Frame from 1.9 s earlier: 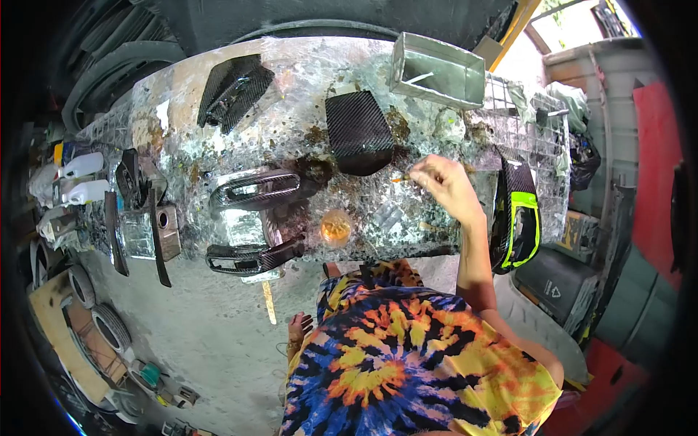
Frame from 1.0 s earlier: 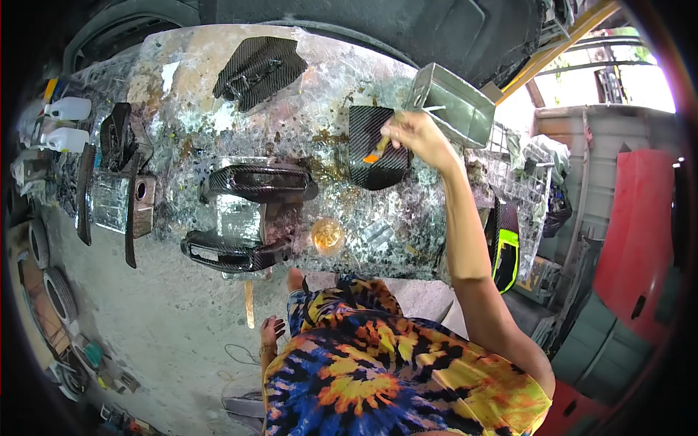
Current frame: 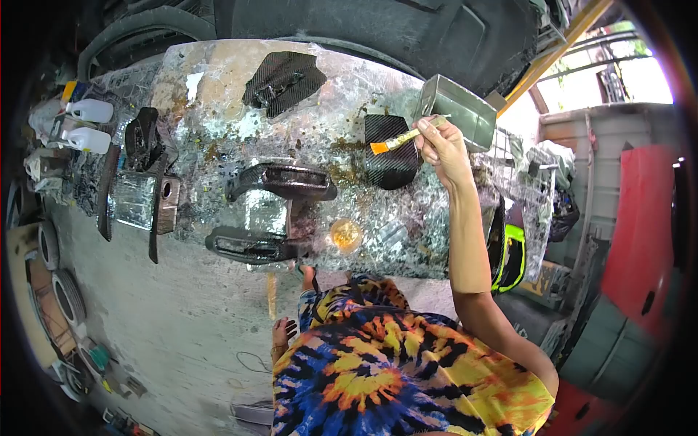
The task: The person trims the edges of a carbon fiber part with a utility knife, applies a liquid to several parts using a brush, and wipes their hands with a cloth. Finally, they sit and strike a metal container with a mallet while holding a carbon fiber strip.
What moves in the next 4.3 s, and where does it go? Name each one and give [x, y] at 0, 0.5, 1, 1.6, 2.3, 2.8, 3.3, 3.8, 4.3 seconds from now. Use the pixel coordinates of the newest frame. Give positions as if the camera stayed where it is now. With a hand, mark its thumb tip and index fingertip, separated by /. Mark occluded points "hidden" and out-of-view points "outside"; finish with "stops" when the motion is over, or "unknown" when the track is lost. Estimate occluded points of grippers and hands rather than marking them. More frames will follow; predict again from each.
small paintbrush with orange bristles: [404, 137] [396, 288] [387, 306] [397, 260] [389, 242] [398, 238] [373, 293] [353, 303] [173, 302]
left hand: [284, 317]/[287, 317] [251, 313]/[254, 311] [255, 330]/[256, 327] [262, 346]/[260, 341] unknown
right hand: [424, 125]/[417, 128] [411, 291]/[410, 291] [391, 316]/[387, 310] [406, 274]/[400, 270] [399, 251]/[392, 244] [405, 255]/[401, 246] [378, 304]/[374, 306] [348, 309]/[350, 315] [179, 308]/[182, 308]

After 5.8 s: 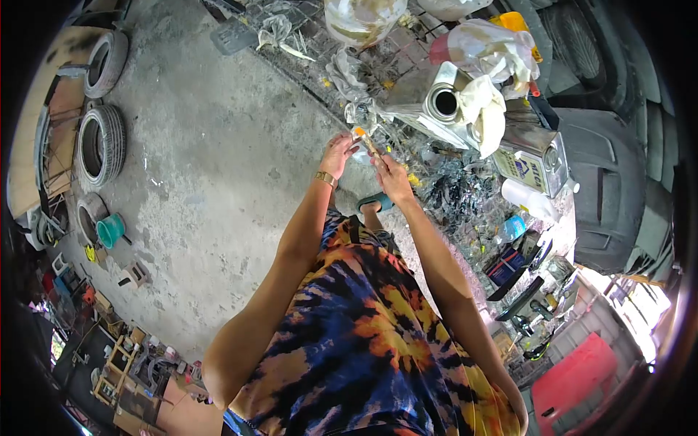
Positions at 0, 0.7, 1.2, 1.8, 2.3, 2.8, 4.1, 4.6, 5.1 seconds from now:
small paintbrush with orange bristles: [369, 145] [366, 144] [366, 144] [368, 152] [372, 139] [386, 163] [379, 144] [426, 161] hidden
left hand: [350, 137]/[350, 136] [352, 130]/[355, 132] [354, 134]/[355, 130] [358, 125]/[354, 128] [350, 137]/[354, 136] [356, 133]/[356, 132] [270, 196]/[272, 195] [272, 184]/[274, 183] [365, 137]/[371, 99]
right hand: [378, 163]/[372, 165] [371, 156]/[365, 161] [371, 156]/[362, 161] [374, 167]/[376, 167] [381, 151]/[383, 146] [399, 181]/[398, 172] [384, 156]/[381, 142] [434, 181]/[434, 171] [433, 180]/[440, 162]

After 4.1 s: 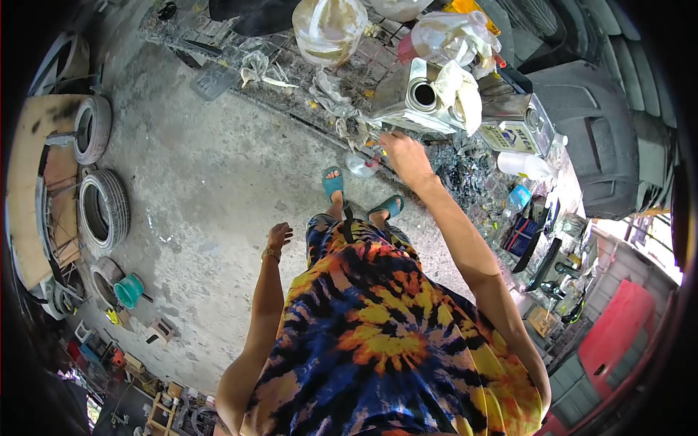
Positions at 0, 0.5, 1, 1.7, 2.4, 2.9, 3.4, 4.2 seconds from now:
small paintbrush with orange bristles: [382, 145] [426, 149] hidden hidden hidden hidden hidden hidden
white cloth rag: [459, 93] [459, 93] [459, 93] [516, 193] [530, 309] [520, 307] [499, 284] [489, 160]
left hand: [287, 223]/[288, 222] [287, 211]/[288, 210] [371, 136]/[369, 103] [522, 207]/[514, 201] [515, 335]/[521, 318] [520, 313]/[521, 302] [504, 287]/[505, 282] [499, 152]/[503, 103]
right hand: [389, 155]/[384, 142] [438, 165]/[435, 156] [436, 169]/[438, 152] [526, 261]/[529, 234] [533, 319]/[536, 315] [517, 336]/[534, 335] [497, 293]/[492, 279] [465, 309]/[466, 295]

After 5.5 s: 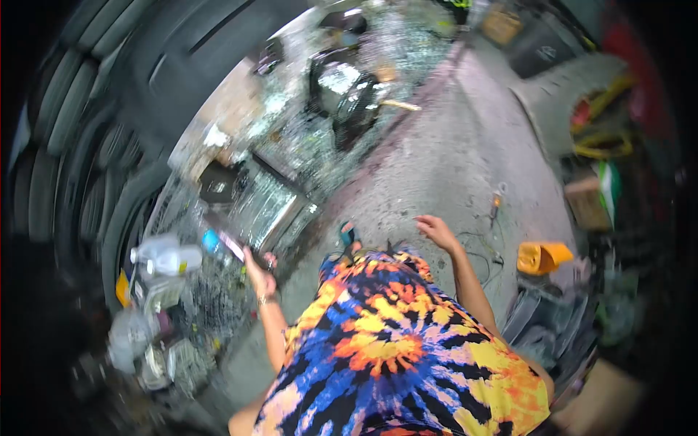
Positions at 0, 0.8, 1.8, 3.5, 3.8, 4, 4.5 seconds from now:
shiny metal can with two carbon fiber strips attached: [265, 213] [309, 229] [507, 232] [522, 164] [457, 256] [426, 273] [405, 243]
black rubber mallet with metal handle: hidden hidden hidden outside [510, 28] [538, 81] [448, 135]
left hand: [244, 248]/[259, 247] [311, 290]/[317, 288] [492, 256]/[492, 254] [539, 190]/[535, 183] [470, 281]/[472, 273] [437, 287]/[439, 286] [416, 277]/[415, 278]
right hand: [417, 224]/[415, 219] [450, 142]/[445, 143] [499, 18]/[496, 18] outside [508, 29]/[509, 29] [529, 80]/[527, 85] [456, 144]/[459, 141]

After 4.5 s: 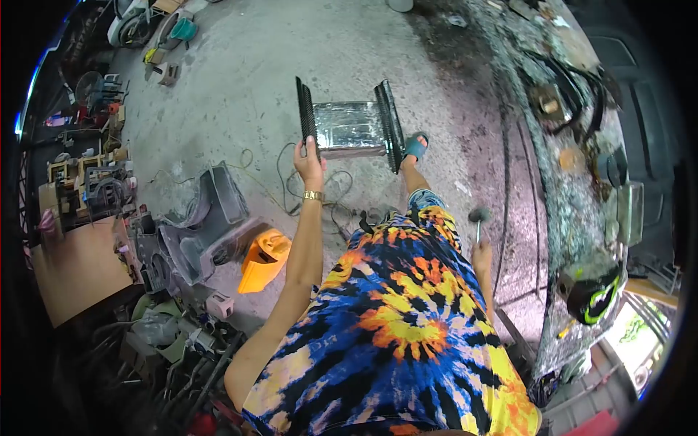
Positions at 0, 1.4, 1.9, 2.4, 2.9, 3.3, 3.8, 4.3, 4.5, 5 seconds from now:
shiny metal can with two carbon fiber strips attached: [349, 126] [374, 74] [383, 95] [380, 87] [377, 85] [374, 87] [371, 86] [370, 88] [368, 87] [369, 82]
black rubber mallet with metal handle: [479, 229] [381, 76] [381, 102] [378, 53] [388, 70] [378, 87] [364, 98] [363, 98] [367, 91] [418, 87]
left hand: [295, 129]/[293, 131] [354, 74]/[355, 82] [364, 99]/[359, 101] [363, 88]/[359, 85] [359, 87]/[356, 85] [354, 89]/[351, 86] [353, 88]/[348, 86] [351, 87]/[348, 84] [352, 85]/[346, 80] [389, 88]/[396, 91]
right hand: [466, 237]/[467, 243] [377, 84]/[377, 90] [378, 108]/[380, 113] [371, 64]/[372, 69] [378, 80]/[379, 85] [372, 94]/[374, 98] [365, 105]/[368, 108] [363, 107]/[367, 110] [366, 99]/[368, 104] [409, 93]/[404, 96]

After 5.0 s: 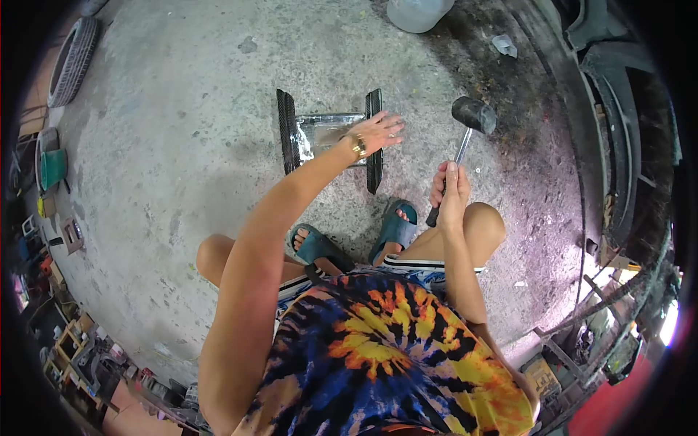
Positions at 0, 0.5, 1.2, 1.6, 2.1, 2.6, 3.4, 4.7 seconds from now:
shiny metal can with two carbon fiber strips attached: [330, 138] [345, 122] [357, 137] [351, 137] [361, 147] [354, 144] [345, 134] [333, 138]
black rubber mallet with metal handle: [465, 142] [476, 141] [385, 152] [361, 154] [361, 156] [364, 119] [352, 150] [375, 168]
left hand: [376, 136]/[392, 136] [340, 113]/[346, 113] [323, 156]/[301, 152] [328, 168]/[311, 165] [326, 171]/[315, 165] [325, 172]/[313, 162] [313, 166]/[302, 158] [285, 154]/[296, 161]
right hand: [450, 164]/[439, 171] [462, 159]/[448, 162] [379, 177]/[382, 184] [362, 179]/[367, 189] [365, 179]/[371, 187] [361, 149]/[364, 158] [350, 170]/[353, 174] [375, 189]/[384, 198]

